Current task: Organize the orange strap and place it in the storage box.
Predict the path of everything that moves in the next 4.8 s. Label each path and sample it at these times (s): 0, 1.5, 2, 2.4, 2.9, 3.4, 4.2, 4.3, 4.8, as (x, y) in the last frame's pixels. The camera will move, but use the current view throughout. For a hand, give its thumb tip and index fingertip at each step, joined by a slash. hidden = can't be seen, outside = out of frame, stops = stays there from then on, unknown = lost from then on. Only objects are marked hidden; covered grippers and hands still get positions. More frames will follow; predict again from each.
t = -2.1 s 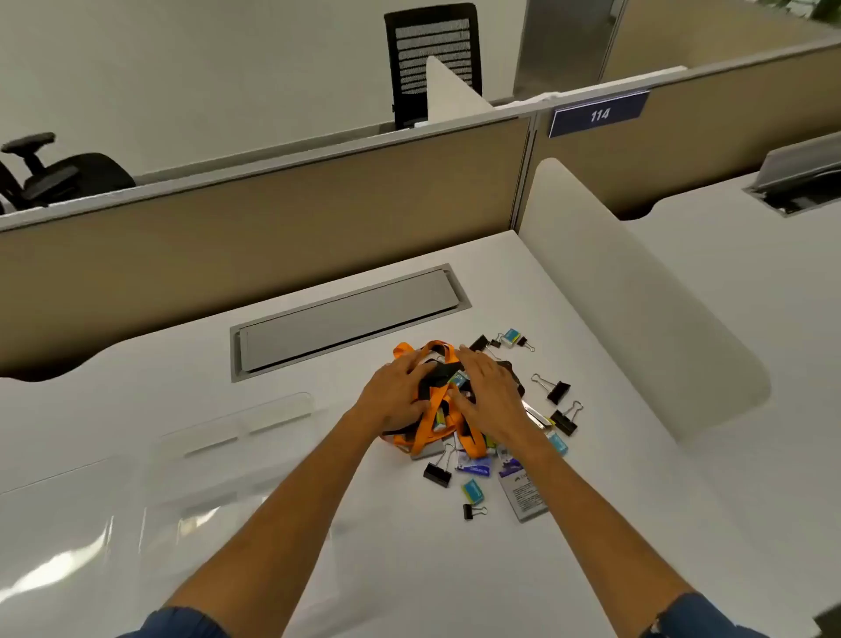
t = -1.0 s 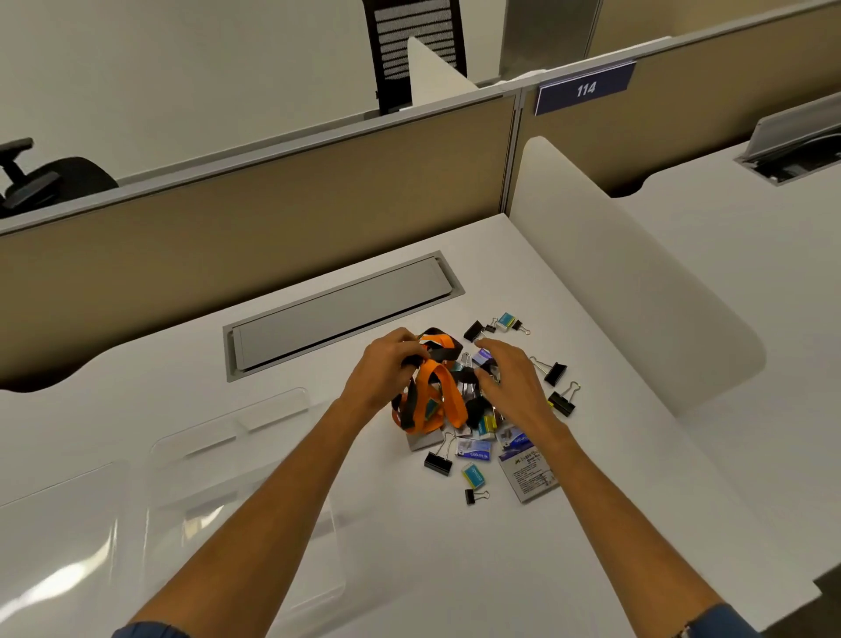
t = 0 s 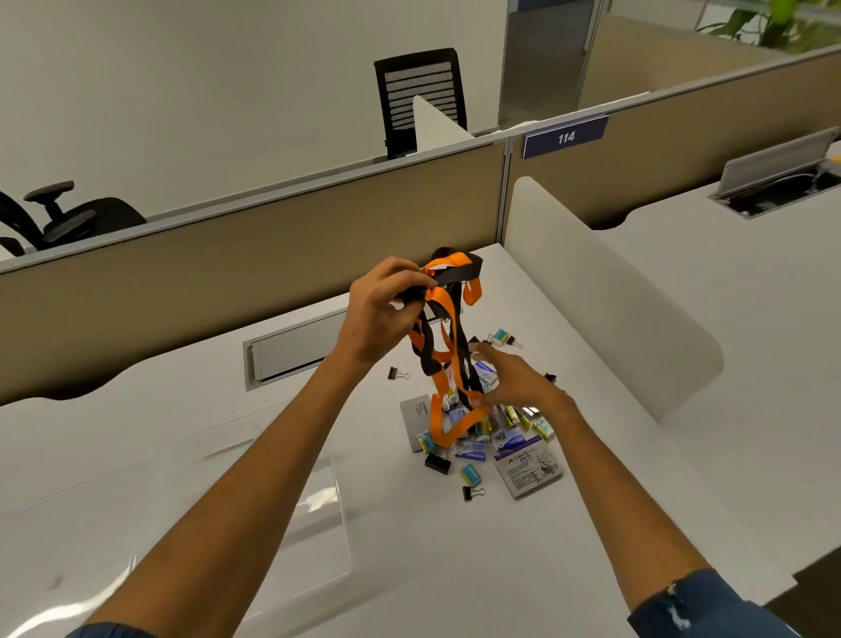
orange and black strap bundle: (447, 335) (452, 288) (409, 268) (291, 275) (110, 400) (181, 481) (217, 518) (223, 519) (210, 527)
left hand: (427, 292)/(430, 281) (426, 238)/(427, 227) (367, 190)/(369, 174) (201, 217)/(194, 199) (20, 382)/(12, 363) (132, 473)/(134, 458) (205, 521)/(220, 513) (222, 522)/(229, 513) (153, 561)/(164, 519)
right hand: (471, 408)/(470, 351) (456, 369)/(468, 333) (388, 404)/(376, 355) (332, 359)/(325, 362) (147, 399)/(146, 408) (192, 467)/(196, 468) (229, 495)/(219, 493) (225, 503)/(223, 507) (225, 539)/(232, 525)

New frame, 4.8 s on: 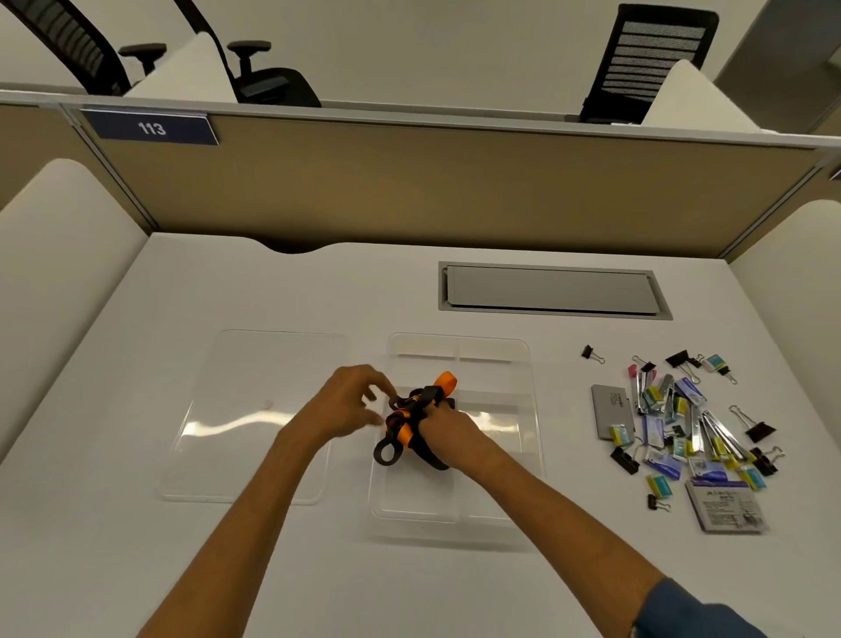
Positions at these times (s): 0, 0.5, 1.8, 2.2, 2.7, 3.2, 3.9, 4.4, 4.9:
orange and black strap bundle: (413, 422) (427, 420) (434, 428) (424, 420) (425, 422) (432, 414) (423, 422) stops
left hand: (384, 434)/(396, 402) (409, 421)/(418, 371) (423, 423)/(423, 411) (402, 413)/(415, 390) (410, 431)/(424, 413) (423, 428)/(429, 429) (422, 433)/(421, 415) (424, 395)/(412, 360) (537, 409)/(525, 369)
right hand: (427, 440)/(428, 429) (453, 448)/(449, 378) (451, 438)/(468, 412) (445, 420)/(452, 414) (443, 408)/(429, 408) (434, 424)/(438, 408) (423, 428)/(428, 409) (454, 404)/(466, 366) (558, 431)/(570, 397)

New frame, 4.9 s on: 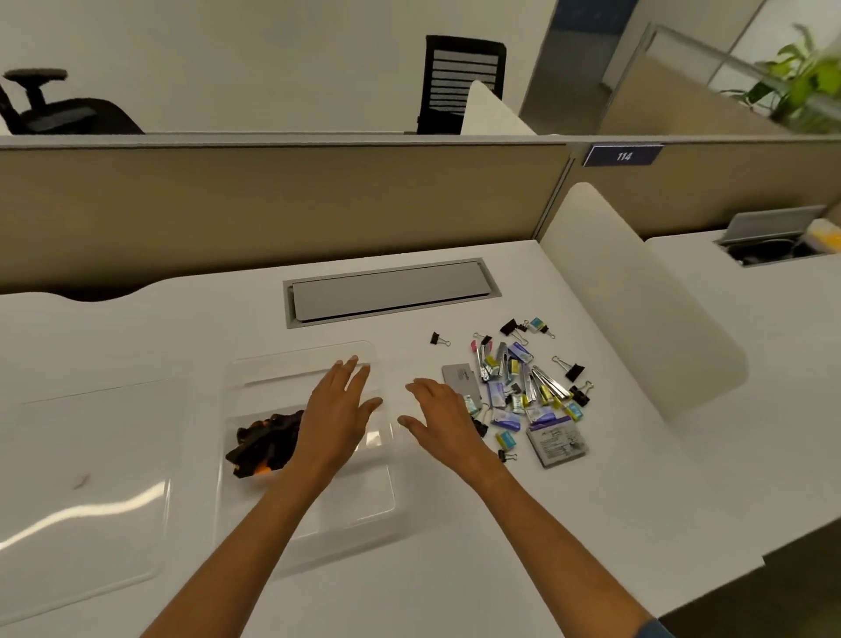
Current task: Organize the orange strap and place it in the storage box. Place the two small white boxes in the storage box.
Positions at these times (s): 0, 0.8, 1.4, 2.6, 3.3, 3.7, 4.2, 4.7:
small grey-white box: (460, 383) (467, 386) (453, 375) (446, 381) (290, 485) (259, 514) (279, 516) (279, 516)
small white box with purple stripe: (557, 441) (556, 438) (556, 441) (461, 367) (311, 460) (271, 486) (281, 486) (290, 486)
small teal and yellow pack: (469, 404) (469, 404) (456, 397) (456, 425) (456, 425) (456, 425) (456, 425) hidden
left hand: (378, 400)/(363, 365) (469, 415)/(462, 357) (457, 404)/(447, 347) (483, 399)/(420, 354) (220, 434)/(208, 420) (226, 442)/(221, 427) (225, 442)/(216, 425) (298, 409)/(284, 381)
right hand: (401, 415)/(409, 381) (551, 443)/(579, 422) (547, 443)/(570, 435) (465, 375)/(461, 374) (301, 478)/(314, 462) (268, 500)/(275, 482) (291, 480)/(303, 482) (389, 412)/(392, 402)

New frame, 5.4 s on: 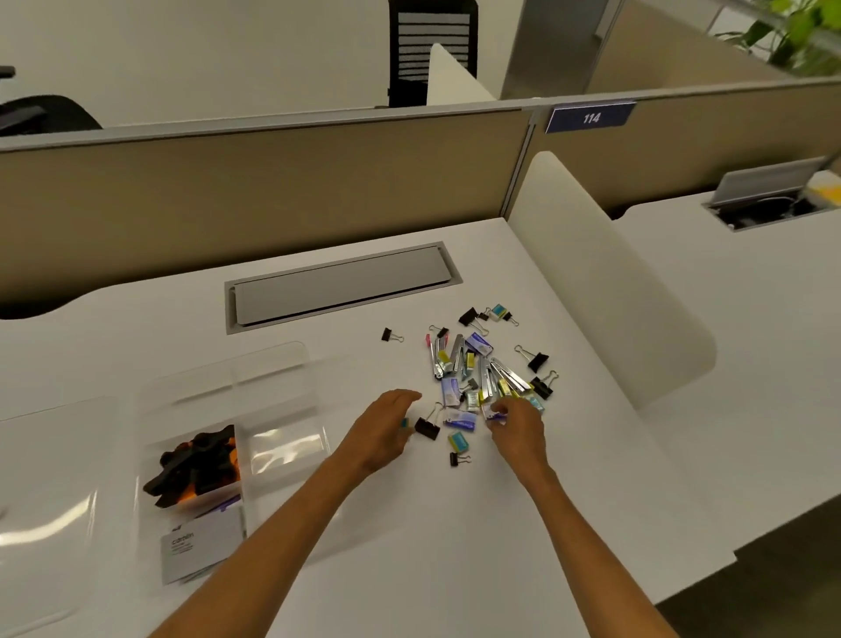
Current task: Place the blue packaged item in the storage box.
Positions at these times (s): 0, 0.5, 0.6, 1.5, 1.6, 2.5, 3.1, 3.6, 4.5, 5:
blue and white packet: (460, 421) (460, 421) (460, 421) (466, 425) (465, 425) (452, 388) (454, 392) (451, 396) (324, 459) (285, 498)
blue and white packet: (497, 416) (494, 413) (493, 412) (507, 411) (507, 394) (478, 344) (507, 347) (482, 391) (341, 447) (315, 486)
left hand: (412, 426)/(417, 391) (461, 412)/(466, 386) (462, 418)/(467, 394) (471, 427)/(467, 408) (469, 424)/(465, 410) (463, 394)/(446, 390) (463, 410)/(453, 373) (468, 411)/(449, 382) (348, 479)/(319, 450) (294, 512)/(284, 481)
right hand: (490, 424)/(492, 412) (483, 418)/(509, 400) (483, 418)/(510, 399) (492, 421)/(508, 395) (494, 406)/(508, 379) (478, 356)/(479, 344) (498, 359)/(501, 340) (475, 395)/(477, 377) (315, 480)/(330, 437) (311, 507)/(297, 473)

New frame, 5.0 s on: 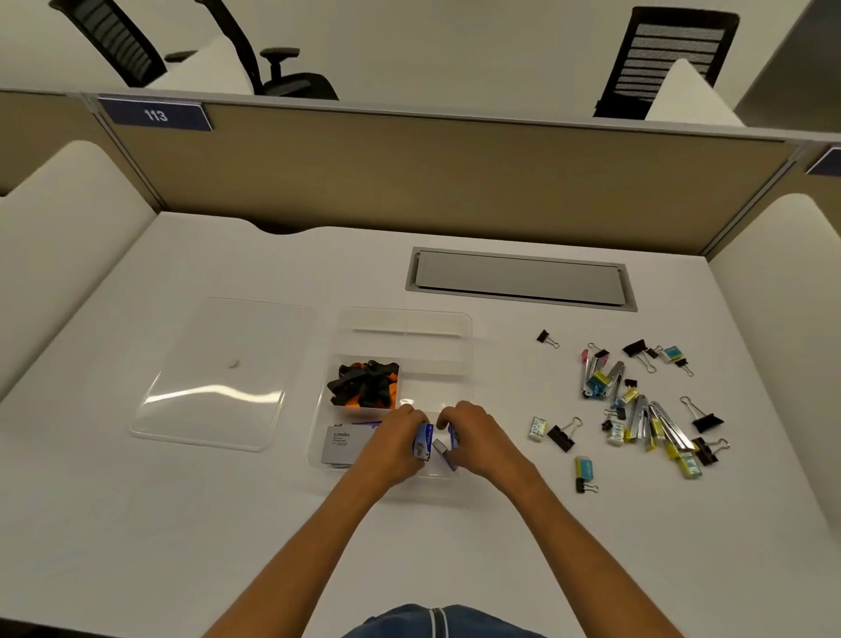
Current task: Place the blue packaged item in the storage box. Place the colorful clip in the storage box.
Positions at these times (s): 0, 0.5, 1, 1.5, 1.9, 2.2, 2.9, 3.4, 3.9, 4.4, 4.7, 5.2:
small teal and yellow pack: (583, 468) (583, 468) (583, 468) (583, 468) (584, 466) (616, 461) (683, 461) (681, 432) (654, 428) (653, 434) (663, 432) (653, 415)
small teal and yellow pack: (537, 429) (537, 429) (537, 429) (537, 427) (536, 426) (557, 411) (613, 437) (582, 388) (569, 368) (590, 377) (577, 360) (555, 380)
left hand: (431, 455)/(429, 426) (427, 460)/(421, 409) (473, 422)/(484, 389) (542, 444)/(559, 420) (540, 436)/(546, 414) (565, 423)/(568, 403) (625, 441)/(626, 421) (607, 397)/(610, 375) (611, 378)/(595, 369) (600, 375)/(598, 369) (594, 357)/(593, 364) (579, 360)/(583, 360)
right hand: (446, 457)/(441, 424) (433, 463)/(436, 416) (546, 430)/(549, 410) (613, 476)/(619, 461) (575, 465)/(597, 453) (612, 461)/(623, 448) (685, 469)/(700, 463) (688, 436)/(679, 409) (663, 444)/(654, 416) (664, 445)/(662, 427) (666, 432)/(669, 419) (647, 384)/(657, 394)

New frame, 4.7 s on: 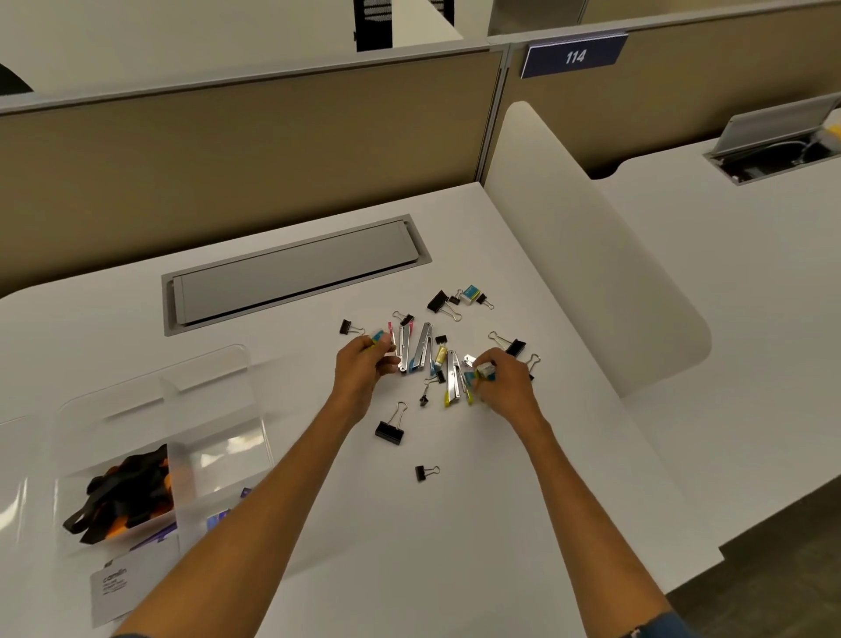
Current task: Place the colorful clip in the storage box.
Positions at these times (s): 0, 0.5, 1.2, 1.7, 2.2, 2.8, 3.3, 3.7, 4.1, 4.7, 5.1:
small teal and yellow pack: (481, 375) (468, 363) (451, 348) (355, 388) (283, 423) (238, 445) stops
small teal and yellow pack: (381, 341) (367, 372) (355, 378) (330, 385) (230, 432) (213, 446) stops
small teal and yellow pack: (470, 293) (470, 293) (470, 293) (470, 293) (470, 293) (470, 293) (470, 293) (470, 293) (472, 294) (471, 288) (356, 349)
left hand: (386, 339)/(390, 344) (371, 350)/(378, 345) (352, 355)/(363, 354) (319, 367)/(334, 363) (190, 417)/(200, 414) (102, 444)/(162, 418) (138, 414)/(180, 394) (321, 380)/(326, 369) (355, 385)/(358, 369) (354, 393)/(358, 378) (314, 396)/(318, 384)
right hand: (477, 381)/(476, 367) (442, 346)/(456, 350) (429, 359)/(436, 342) (318, 403)/(327, 364) (264, 391)/(247, 399) (240, 388)/(206, 403) (290, 353)/(274, 360) (426, 318)/(422, 320) (471, 312)/(481, 290) (464, 299)/(470, 275) (343, 365)/(348, 336)

